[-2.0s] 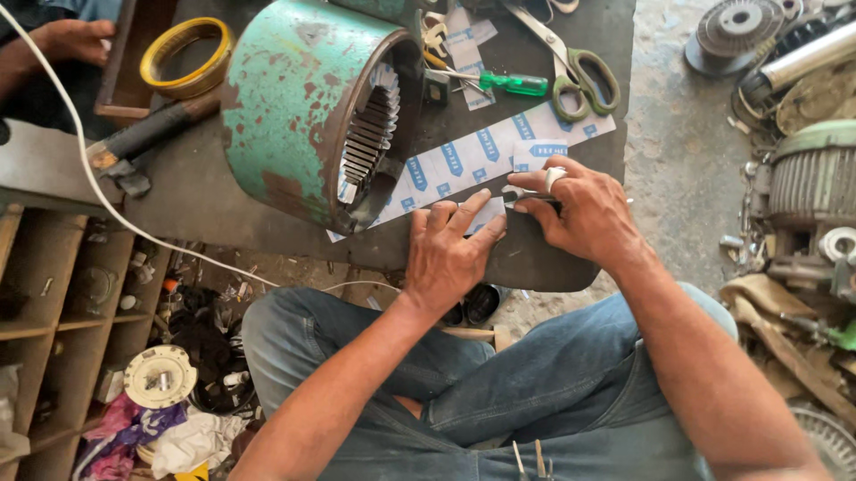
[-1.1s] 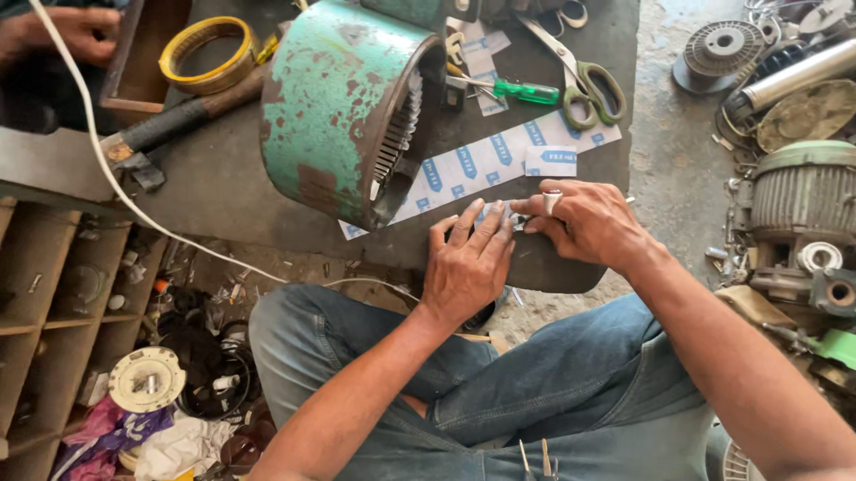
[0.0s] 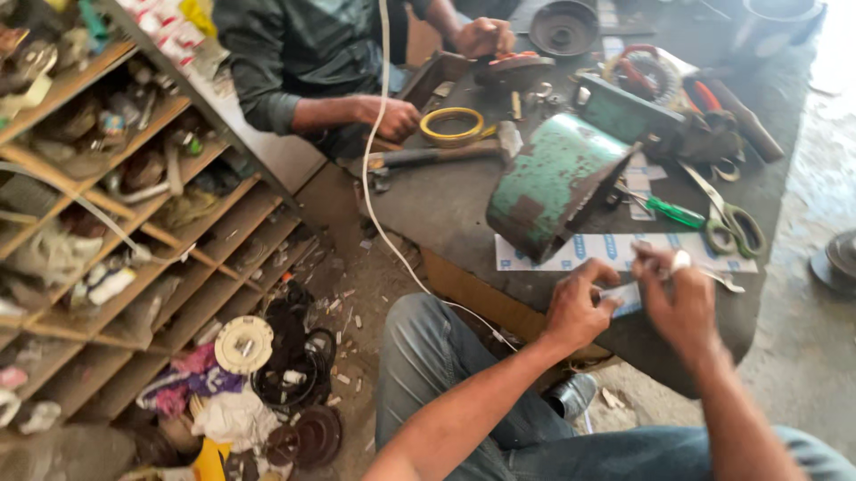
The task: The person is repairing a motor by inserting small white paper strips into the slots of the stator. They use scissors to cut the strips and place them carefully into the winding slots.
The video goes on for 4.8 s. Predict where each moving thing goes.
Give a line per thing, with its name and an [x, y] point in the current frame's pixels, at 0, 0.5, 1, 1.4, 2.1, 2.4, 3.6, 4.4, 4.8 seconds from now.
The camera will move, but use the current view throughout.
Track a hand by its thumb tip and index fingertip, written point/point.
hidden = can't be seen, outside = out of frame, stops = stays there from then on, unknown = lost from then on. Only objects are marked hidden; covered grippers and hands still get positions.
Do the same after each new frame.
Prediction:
green-handled scissors: [722, 211] [722, 211] [722, 211] [714, 198] [706, 234] [698, 276] [624, 336] [628, 335] [635, 335]
small white and blue paper piece: [622, 298] [601, 298] [588, 302] [597, 297] [594, 285] [584, 276] [588, 272] [603, 281] [604, 295]
left hand: [621, 299]/[614, 277] [582, 284]/[582, 282] [580, 282]/[584, 274] [606, 295]/[600, 260] [583, 276]/[590, 276] [593, 288]/[583, 267] [603, 290]/[595, 275] [602, 275]/[598, 253] [603, 285]/[602, 268]
right hand: [638, 266]/[637, 243] [614, 290]/[608, 281] [612, 297]/[613, 288] [722, 234]/[750, 229] [682, 265]/[736, 265] [683, 317]/[676, 308] [602, 367]/[632, 370] [617, 369]/[637, 367] [621, 367]/[642, 365]

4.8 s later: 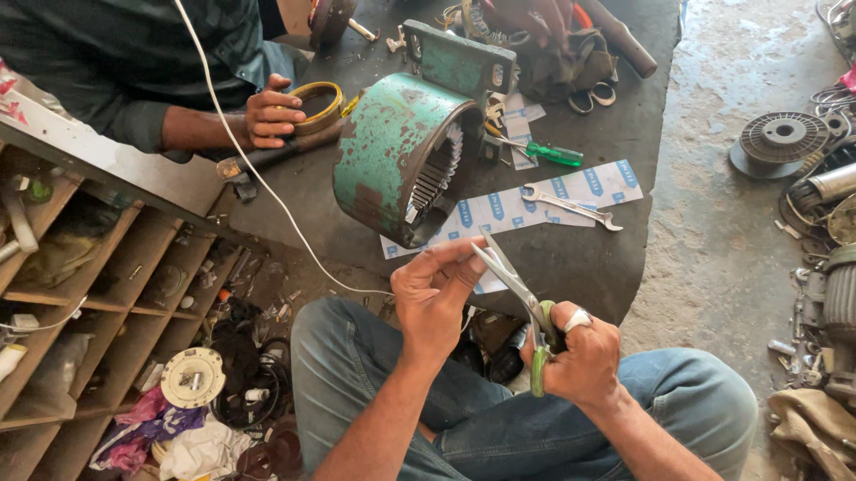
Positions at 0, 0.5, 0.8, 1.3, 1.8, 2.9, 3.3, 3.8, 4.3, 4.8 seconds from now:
green-handled scissors: [530, 302] [537, 297] [538, 296] [584, 143] stops
small white and blue paper piece: [487, 271] [503, 289] [507, 331] [487, 311] [483, 297] [471, 213] hidden hidden hidden [449, 198]
left hand: [483, 262]/[480, 243] [503, 276]/[503, 259] [515, 307]/[521, 293] [466, 304]/[468, 301] [469, 289]/[469, 288] [468, 136]/[455, 110] [446, 159]/[437, 126] [450, 145]/[442, 115] [460, 131]/[451, 107] [459, 113]/[451, 98]
right hand: [531, 332]/[549, 326] [536, 325]/[553, 320] [538, 311]/[557, 310] [583, 184]/[602, 144] [488, 315]/[472, 268] [471, 219]/[480, 206] [462, 205]/[468, 197] [462, 212]/[461, 208] [457, 213]/[455, 206] [457, 205]/[461, 196]

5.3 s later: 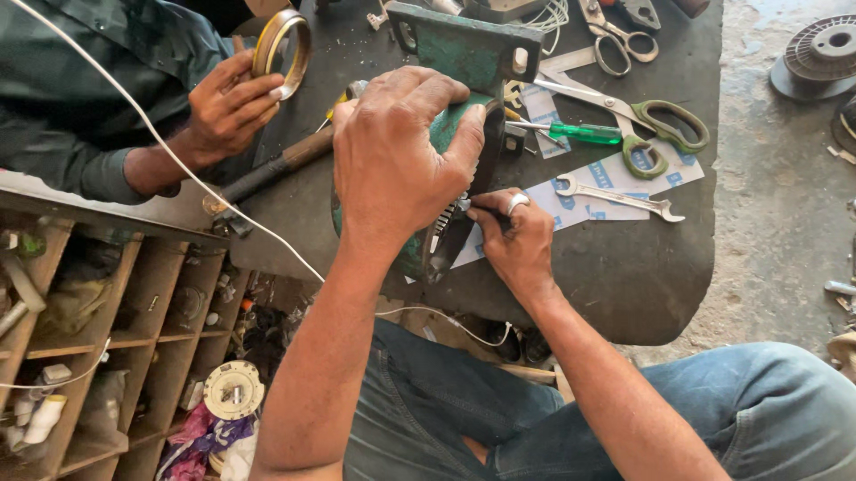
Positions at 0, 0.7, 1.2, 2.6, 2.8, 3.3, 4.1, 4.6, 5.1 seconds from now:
green motor stator housing: [421, 171] [433, 181] [504, 185] [500, 190] [498, 196] [510, 180] [416, 190] [412, 191] [414, 180]
left hand: [477, 110]/[460, 91] [398, 133]/[369, 106] [497, 302]/[384, 217] [521, 321]/[418, 230] [531, 323]/[422, 236] [442, 272]/[435, 193] [338, 266]/[370, 227] [335, 273]/[367, 232] [343, 248]/[377, 215]
right hand: [474, 209]/[477, 203] [493, 210]/[488, 182] [628, 250]/[570, 199] [611, 268]/[539, 217] [600, 259]/[531, 206] [563, 277]/[524, 228] [487, 237]/[480, 205] [487, 250]/[470, 203] [489, 259]/[471, 212]

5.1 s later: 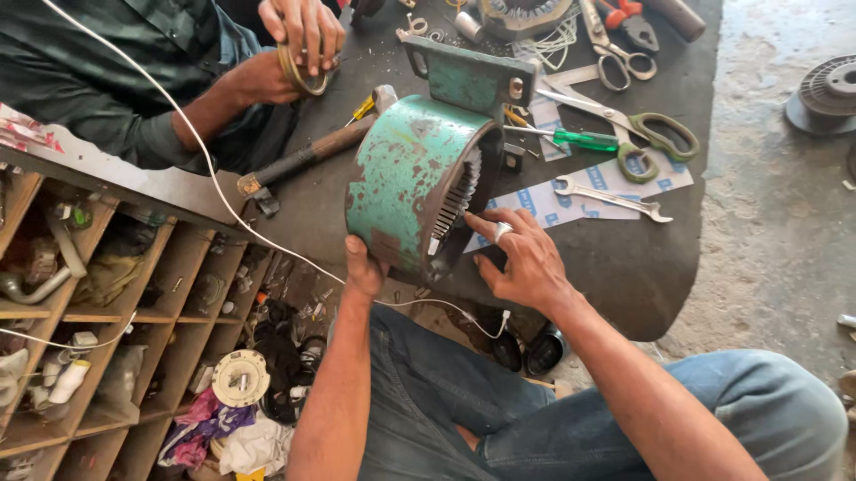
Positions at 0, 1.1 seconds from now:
small white and blue paper piece: [610, 207] [641, 202]
left hand: [349, 241]/[385, 215] [434, 234]/[345, 186]
right hand: [483, 261]/[469, 214] [629, 210]/[638, 186]

